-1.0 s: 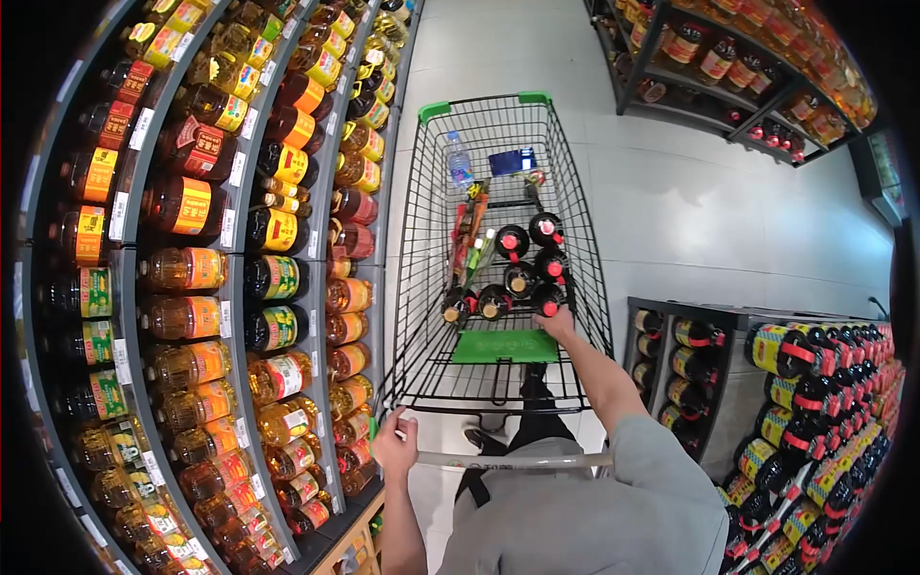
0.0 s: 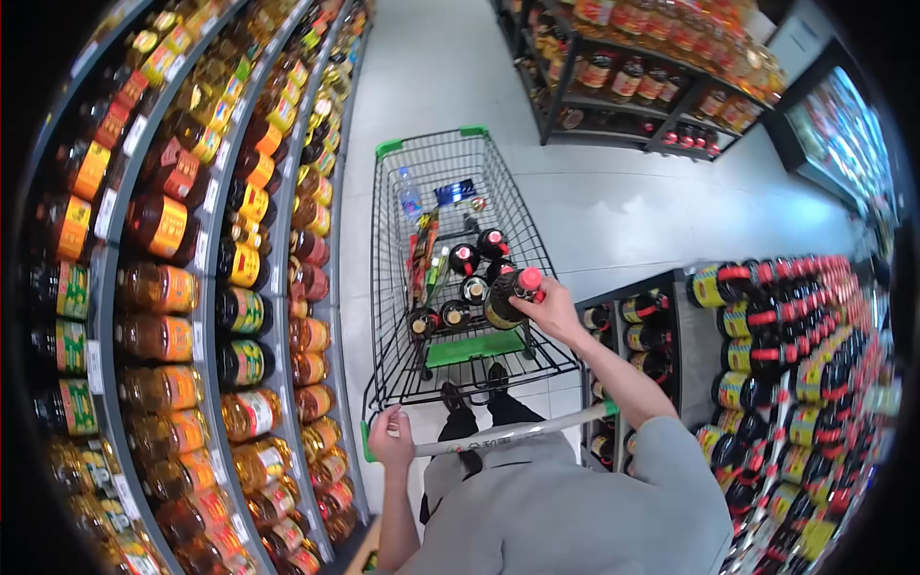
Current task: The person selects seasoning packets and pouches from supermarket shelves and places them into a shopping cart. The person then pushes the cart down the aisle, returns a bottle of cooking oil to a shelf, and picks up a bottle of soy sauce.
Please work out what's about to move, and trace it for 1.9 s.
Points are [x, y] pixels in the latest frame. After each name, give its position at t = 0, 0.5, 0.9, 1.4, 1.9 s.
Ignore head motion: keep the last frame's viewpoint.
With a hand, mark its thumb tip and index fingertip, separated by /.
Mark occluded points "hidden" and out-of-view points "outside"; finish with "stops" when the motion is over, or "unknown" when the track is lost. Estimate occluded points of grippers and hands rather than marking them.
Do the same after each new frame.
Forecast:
dark soy sauce bottle with red cap and yellow label: [510, 299] [569, 398] [583, 423] [649, 390] [733, 373]
left hand: [404, 411]/[402, 403] [484, 428]/[539, 408] [500, 447]/[545, 429] [575, 418]/[594, 392] [623, 406]/[628, 394]
right hand: [516, 303]/[526, 291] [636, 356]/[618, 365] [652, 389]/[630, 395] [699, 376]/[688, 363] [753, 370]/[748, 368]

